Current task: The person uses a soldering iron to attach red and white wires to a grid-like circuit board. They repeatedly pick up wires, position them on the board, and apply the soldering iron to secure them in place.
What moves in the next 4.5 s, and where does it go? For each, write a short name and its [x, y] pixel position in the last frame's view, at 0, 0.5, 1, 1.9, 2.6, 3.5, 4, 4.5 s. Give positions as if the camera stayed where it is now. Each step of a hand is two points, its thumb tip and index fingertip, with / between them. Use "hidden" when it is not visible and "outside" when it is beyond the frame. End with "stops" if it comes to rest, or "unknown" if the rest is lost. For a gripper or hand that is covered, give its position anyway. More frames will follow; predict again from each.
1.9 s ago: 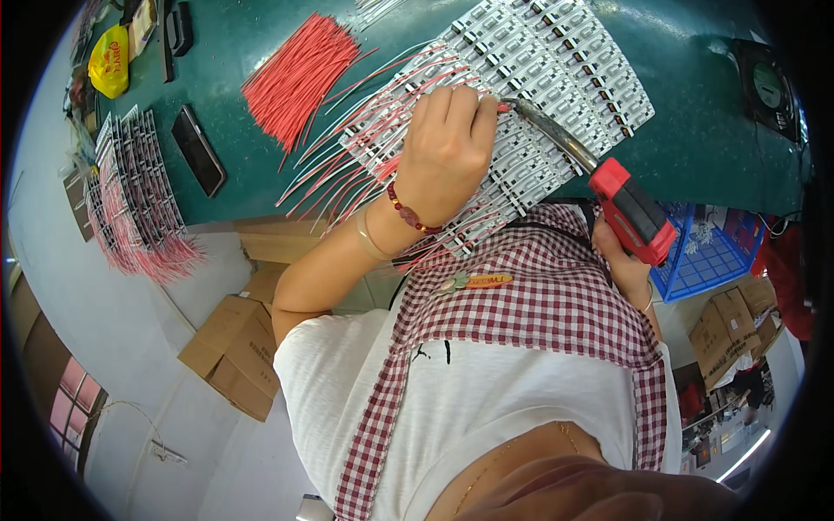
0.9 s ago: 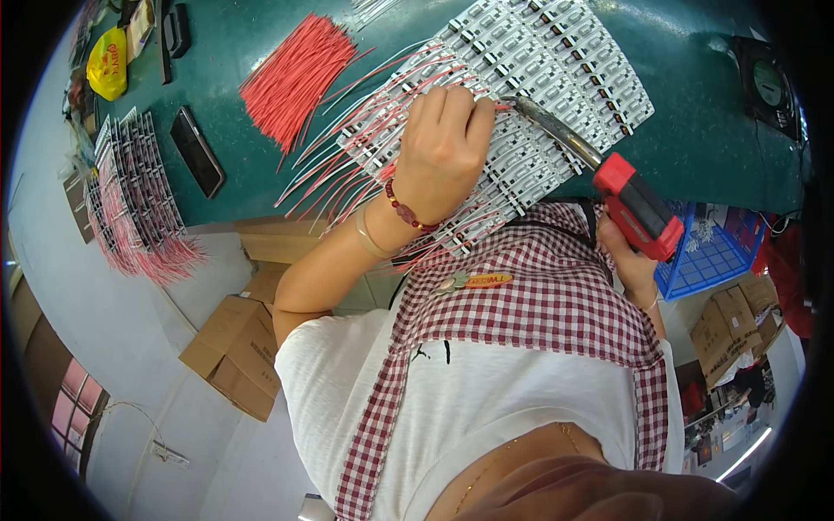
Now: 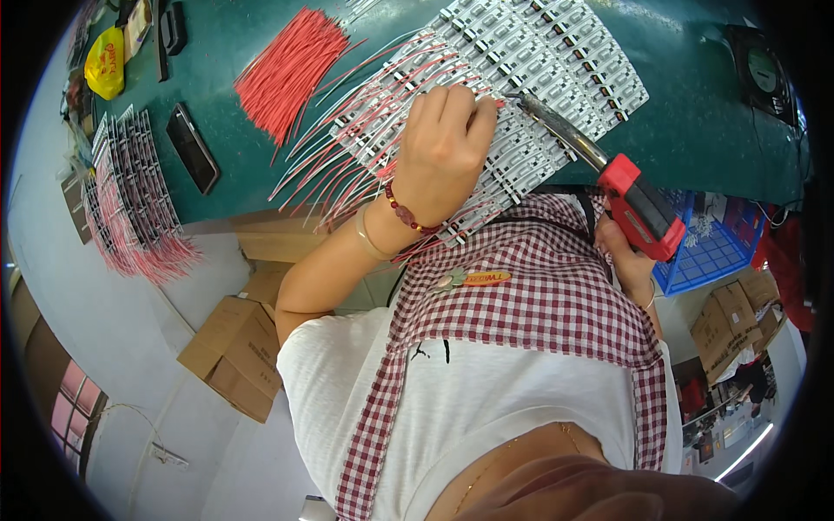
red soldering gun: [622, 178] [614, 178] [623, 177] [618, 176] [628, 177] [616, 189] [630, 193] [618, 196]
small bunch of red wires: [443, 135] [443, 133] [439, 133] [444, 141] [446, 141] [451, 145] [453, 143] [461, 149]
left hand: [478, 120]/[489, 105] [478, 117]/[487, 103] [472, 116]/[484, 102] [474, 122]/[494, 106] [476, 118]/[494, 105] [490, 123]/[498, 116] [492, 124]/[500, 117] [500, 127]/[505, 122]

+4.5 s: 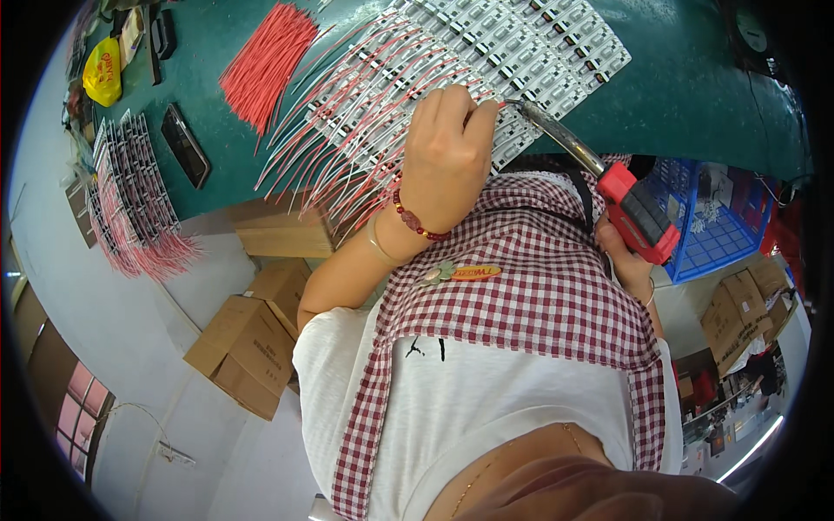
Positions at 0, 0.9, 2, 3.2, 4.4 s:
red soldering gun: [618, 185] [620, 192] [625, 205] [652, 193] [618, 201]
left hand: [489, 115]/[493, 110] [492, 128]/[498, 118] [503, 116]/[499, 116] [447, 68]/[442, 68] [502, 121]/[496, 123]
right hand: [595, 231]/[598, 216] [599, 237]/[600, 220] [596, 241]/[600, 228] [621, 229]/[625, 197] [596, 235]/[600, 223]

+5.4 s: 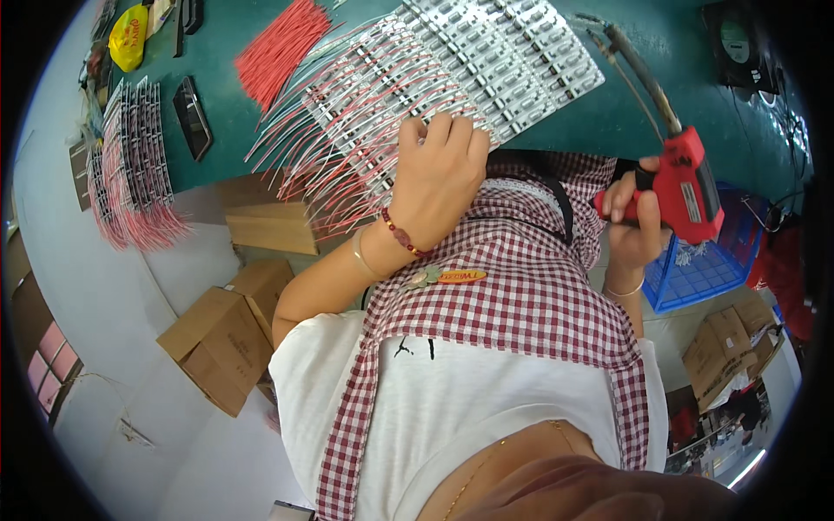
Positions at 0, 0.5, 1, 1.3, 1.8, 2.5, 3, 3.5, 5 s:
red soldering gun: [680, 154] [654, 115] [671, 146] [654, 126] [659, 124] [671, 112] [672, 108] [614, 64] [608, 68]
white grid circuit board: [450, 87] [440, 106] [450, 104] stops
small bunch of white wires: hidden hidden hidden outside outside outside outside [504, 122] [482, 142]
left hand: [472, 159]/[469, 151] [449, 120]/[445, 92] outside outside outside outside outside [554, 131]/[556, 129] [530, 149]/[528, 139]
right hand: [652, 196]/[645, 155] [635, 157]/[622, 117] [657, 184]/[635, 159] [651, 165]/[631, 143] [649, 162]/[632, 140] [662, 148]/[643, 130] [663, 148]/[642, 127] [573, 142]/[583, 123] [565, 149]/[579, 110]

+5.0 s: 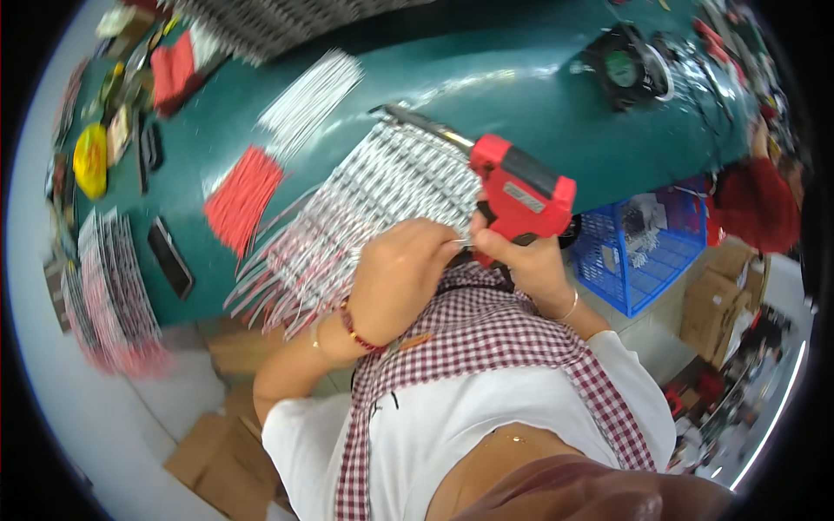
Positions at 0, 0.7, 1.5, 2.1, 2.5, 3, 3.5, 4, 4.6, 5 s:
red soldering gun: [495, 159] [492, 150] [477, 157] [494, 159] [495, 167] [483, 178] [510, 173] [491, 188] [506, 186] [514, 189]
small bunch of white wires: [414, 250] [318, 180] [320, 178] [320, 180] [312, 178] [322, 184] [319, 184] [330, 191] stops
left hand: [450, 244]/[448, 238] [355, 160]/[362, 147] [360, 159]/[368, 144] [359, 160]/[368, 145] [355, 163]/[367, 141] [364, 168]/[375, 150] [366, 169]/[375, 150] [372, 175]/[382, 156] stops
right hand: [476, 236]/[482, 200] [488, 207]/[493, 199] [472, 216]/[483, 197] [486, 220]/[496, 207] [489, 224]/[493, 211] [480, 232]/[488, 217] [501, 229]/[501, 203] [487, 242]/[493, 231] [494, 244]/[499, 231] [504, 243]/[506, 217]

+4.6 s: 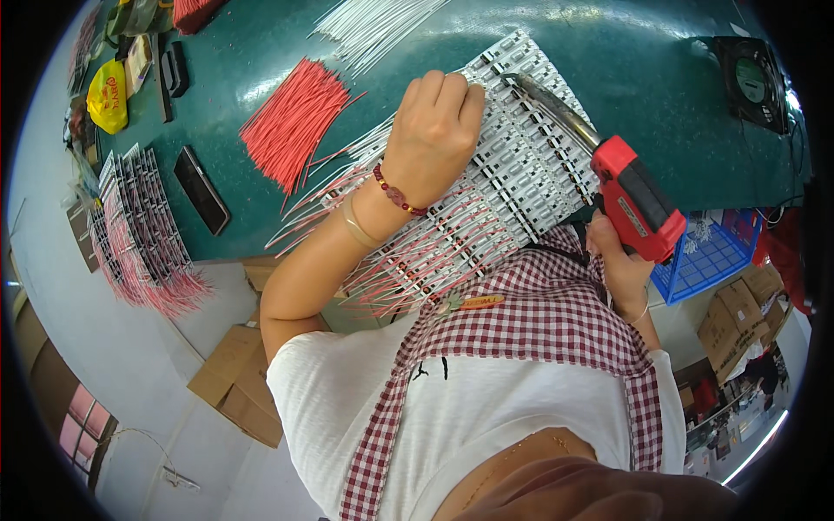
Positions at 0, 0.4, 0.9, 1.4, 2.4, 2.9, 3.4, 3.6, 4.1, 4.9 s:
red soldering gun: [615, 160] [622, 166] [625, 164] [615, 167] [621, 177] [611, 188] [624, 190] [622, 196] [615, 201] [619, 210]
small bunch of white wires: [407, 126] [402, 129] [408, 138] [417, 143] [417, 141] [428, 149] [425, 146] [429, 150] [435, 156] [435, 156]
left hand: [464, 111]/[478, 90] [463, 114]/[475, 97] [465, 108]/[474, 100] [468, 122]/[484, 102] [471, 125]/[484, 104] [482, 134]/[496, 112] [480, 130]/[492, 111] [482, 137]/[498, 116] [487, 143]/[503, 127] [488, 140]/[500, 126]
right hand: [588, 222]/[596, 209] [599, 223]/[605, 193] [604, 220]/[607, 190] [598, 223]/[601, 193] [593, 232]/[601, 210] [587, 242]/[594, 225] [597, 241]/[606, 212] [596, 244]/[606, 215] [587, 252]/[591, 240] [590, 254]/[592, 244]

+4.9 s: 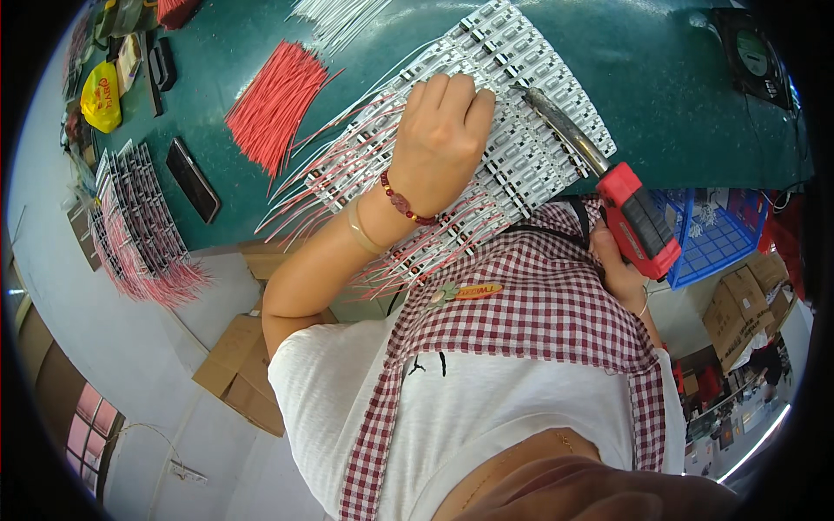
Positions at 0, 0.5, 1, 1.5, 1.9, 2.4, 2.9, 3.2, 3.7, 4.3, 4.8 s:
red soldering gun: [620, 186] [624, 192] [613, 187] [632, 191] [619, 199] [631, 205] [617, 206] [620, 208] [630, 209] [632, 210] [624, 216]
small bunch of white wires: [420, 132] [429, 141] [431, 138] [431, 136] [438, 149] [437, 148] [448, 158] [448, 159] [446, 154] [449, 159] [458, 166]
left hand: [475, 113]/[487, 97] [484, 125]/[496, 109] [488, 123]/[502, 106] [486, 124]/[500, 105] [492, 136]/[507, 117] [488, 135]/[500, 122] [499, 144]/[515, 129] [502, 143]/[517, 130] [497, 143]/[513, 129] [500, 146]/[515, 131] [503, 154]/[523, 139]
right hand: [590, 234]/[592, 223] [595, 239]/[597, 227] [589, 237]/[592, 227] [600, 240]/[602, 233] [592, 246]/[595, 236] [597, 248]/[601, 234] [592, 251]/[594, 240] [593, 251]/[595, 241] [599, 252]/[601, 243] [600, 252]/[600, 243] [595, 259]/[599, 244]

